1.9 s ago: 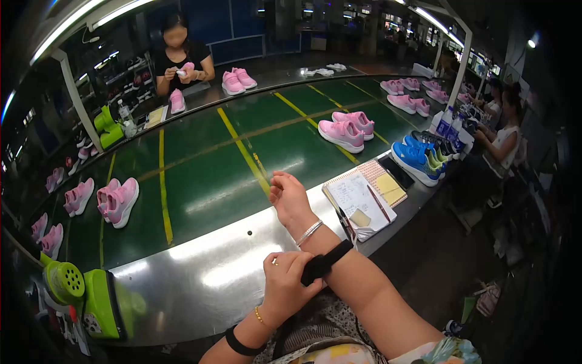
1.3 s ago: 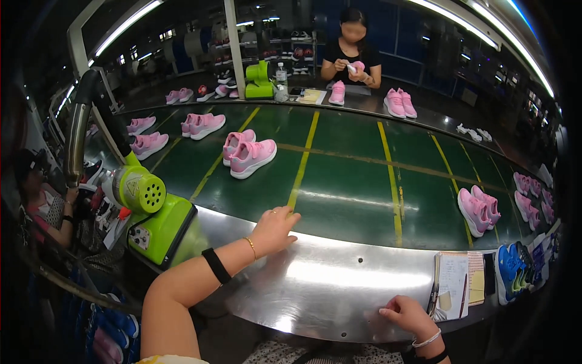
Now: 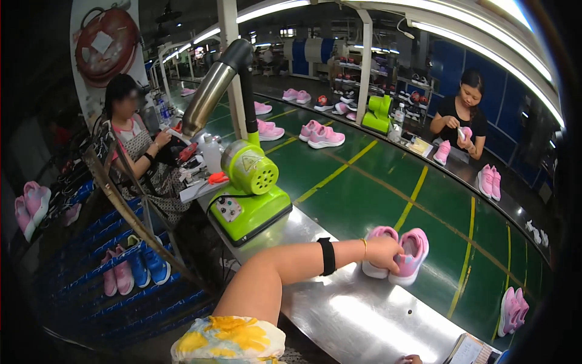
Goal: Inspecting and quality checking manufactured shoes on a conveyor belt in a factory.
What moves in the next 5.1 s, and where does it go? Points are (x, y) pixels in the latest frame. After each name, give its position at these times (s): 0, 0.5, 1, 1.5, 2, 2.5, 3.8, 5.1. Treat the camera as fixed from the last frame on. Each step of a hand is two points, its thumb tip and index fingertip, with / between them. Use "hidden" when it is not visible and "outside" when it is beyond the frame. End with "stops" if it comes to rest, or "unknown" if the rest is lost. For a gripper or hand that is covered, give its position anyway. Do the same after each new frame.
pink sneaker (left shoe): (379, 250) (375, 322) (390, 319) (390, 319) (395, 312) (398, 315) (404, 318) (386, 310)
pink sneaker (right shoe): (410, 256) (396, 338) (414, 342) (411, 341) (414, 333) (419, 334) (418, 336) (411, 349)
left hand: (392, 273)/(397, 260) (372, 325)/(372, 297) (354, 327)/(369, 317) (360, 322)/(373, 318) (351, 324)/(366, 300) (346, 337)/(366, 308) (340, 338)/(367, 314) (338, 341)/(350, 334)
right hand: outside (397, 350)/(406, 340) (403, 358)/(407, 343) (405, 357)/(403, 342) (391, 361)/(413, 343) (380, 363)/(414, 347) outside/(411, 352) outside/(424, 358)

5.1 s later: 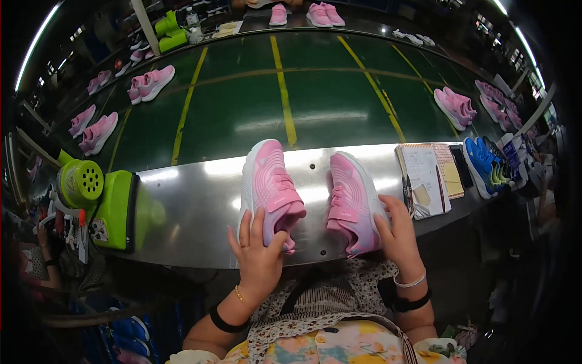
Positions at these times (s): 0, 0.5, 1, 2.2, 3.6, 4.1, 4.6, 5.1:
pink sneaker (left shoe): (271, 194) (287, 205) (287, 202) (297, 197) (381, 145) (316, 165) (380, 90) (380, 90)
pink sneaker (right shoe): (355, 203) (356, 205) (357, 202) (341, 192) (342, 177) (349, 141) (407, 98) (407, 98)
left hand: (280, 248)/(280, 235) (263, 198)/(261, 187) (269, 194)/(278, 184) (275, 200)/(286, 190) (277, 231)/(278, 225) (280, 235)/(282, 228) (278, 235)/(276, 227) (279, 237)/(276, 230)
right hand: (378, 217)/(382, 198) (380, 198)/(369, 191) (374, 201)/(369, 185) (363, 188)/(347, 185) (419, 196)/(381, 171) (351, 204)/(352, 176) (352, 196)/(357, 175) (336, 227)/(342, 213)

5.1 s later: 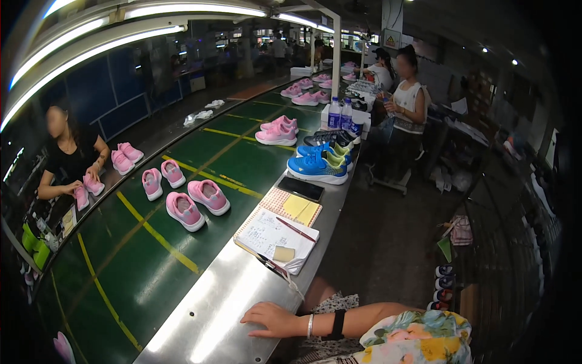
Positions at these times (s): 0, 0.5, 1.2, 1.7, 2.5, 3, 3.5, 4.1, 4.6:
blue sneaker (left shoe): (316, 169) (316, 169) (316, 169) (316, 171) (214, 347) (213, 363) (188, 361) outside outside
blue sneaker (right shoe): (324, 156) (324, 156) (324, 156) (321, 152) (228, 307) (230, 332) (208, 339) (212, 349) (210, 352)
right hand: (250, 333)/(244, 321) (252, 335)/(248, 324) (333, 186)/(335, 169) (342, 183)/(339, 172) (251, 359)/(243, 341) (251, 340)/(245, 309) (264, 360)/(239, 331) (264, 363)/(245, 343) outside/(245, 344)

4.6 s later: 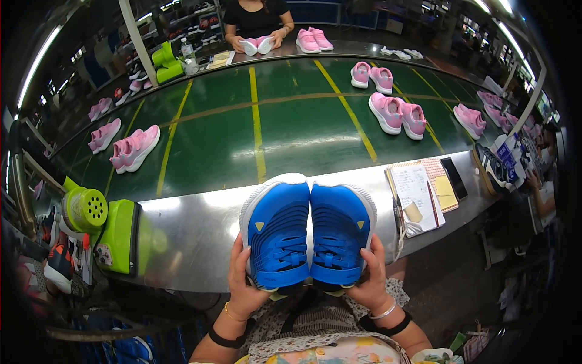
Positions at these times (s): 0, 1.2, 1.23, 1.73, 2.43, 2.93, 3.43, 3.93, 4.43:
blue sneaker (left shoe): (276, 234) (246, 233) stops
blue sneaker (right shoe): (340, 234) (306, 256) (298, 252) (91, 275) (76, 280) (73, 280) (78, 284) (81, 285) (109, 287)
left hand: (281, 278)/(249, 247) (283, 263)/(255, 207) (279, 260)/(250, 208) (73, 266)/(80, 258) (58, 267)/(62, 263) (58, 267)/(62, 264) (60, 269)/(65, 267) (58, 269)/(65, 267) (94, 273)/(96, 255)
right hand: (337, 282)/(359, 250) (345, 272)/(345, 249) (338, 275)/(338, 248) (301, 292)/(284, 253) (307, 273)/(300, 235) (312, 268)/(309, 232) (313, 267)/(311, 232) (314, 268)/(310, 235) (311, 272)/(309, 239)

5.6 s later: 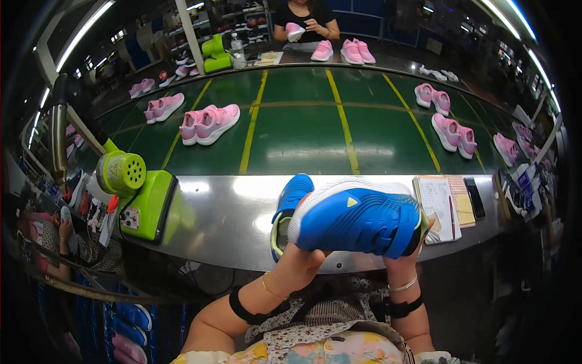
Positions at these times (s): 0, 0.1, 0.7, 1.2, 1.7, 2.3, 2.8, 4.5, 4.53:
blue sneaker (left shoe): (289, 211) (289, 211) (289, 211) (289, 211) (289, 211) (289, 211) (289, 211) (313, 200) (312, 200)
blue sneaker (right shoe): (356, 220) (382, 230) (372, 196) (365, 198) (363, 197) (375, 226) (345, 289) (363, 209) (363, 209)
left hand: (312, 243)/(328, 205) (296, 242)/(346, 215) (325, 207)/(380, 205) (325, 207)/(370, 200) (323, 206)/(367, 200) (338, 227)/(360, 225) (326, 258)/(343, 267) (301, 250)/(294, 210) (300, 250)/(294, 210)
right hand: (433, 218)/(401, 199) (443, 203)/(415, 193) (407, 214)/(390, 198) (390, 221)/(372, 205) (387, 220)/(369, 205) (429, 217)/(428, 196) (381, 305)/(367, 265) (357, 259)/(381, 215) (356, 259)/(381, 216)

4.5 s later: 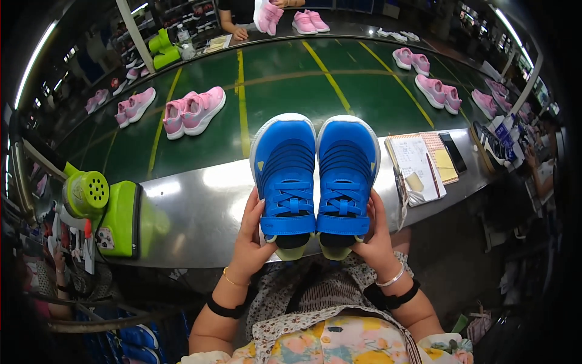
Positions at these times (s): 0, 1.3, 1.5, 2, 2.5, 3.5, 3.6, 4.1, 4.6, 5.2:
blue sneaker (left shoe): (285, 183) (278, 183) (277, 185) (284, 203) (276, 207) (274, 198) (276, 190) (291, 179) (295, 183) (294, 183)
blue sneaker (right shoe): (346, 184) (343, 183) (340, 184) (333, 200) (342, 202) (345, 191) (344, 187) (343, 180) stops
left hand: (282, 241)/(266, 198) (267, 238)/(259, 204) (267, 238)/(260, 206) (280, 233)/(267, 201) (257, 197)/(268, 192) (252, 187)/(275, 181) (255, 186)/(277, 178) (272, 178)/(293, 169) stops
right hand: (346, 242)/(367, 189) (343, 241)/(369, 190) (341, 241)/(365, 191) (348, 223)/(358, 193) (364, 188)/(349, 183) (362, 181)/(342, 178) (358, 181)/(338, 178) (358, 178)/(335, 173) stops

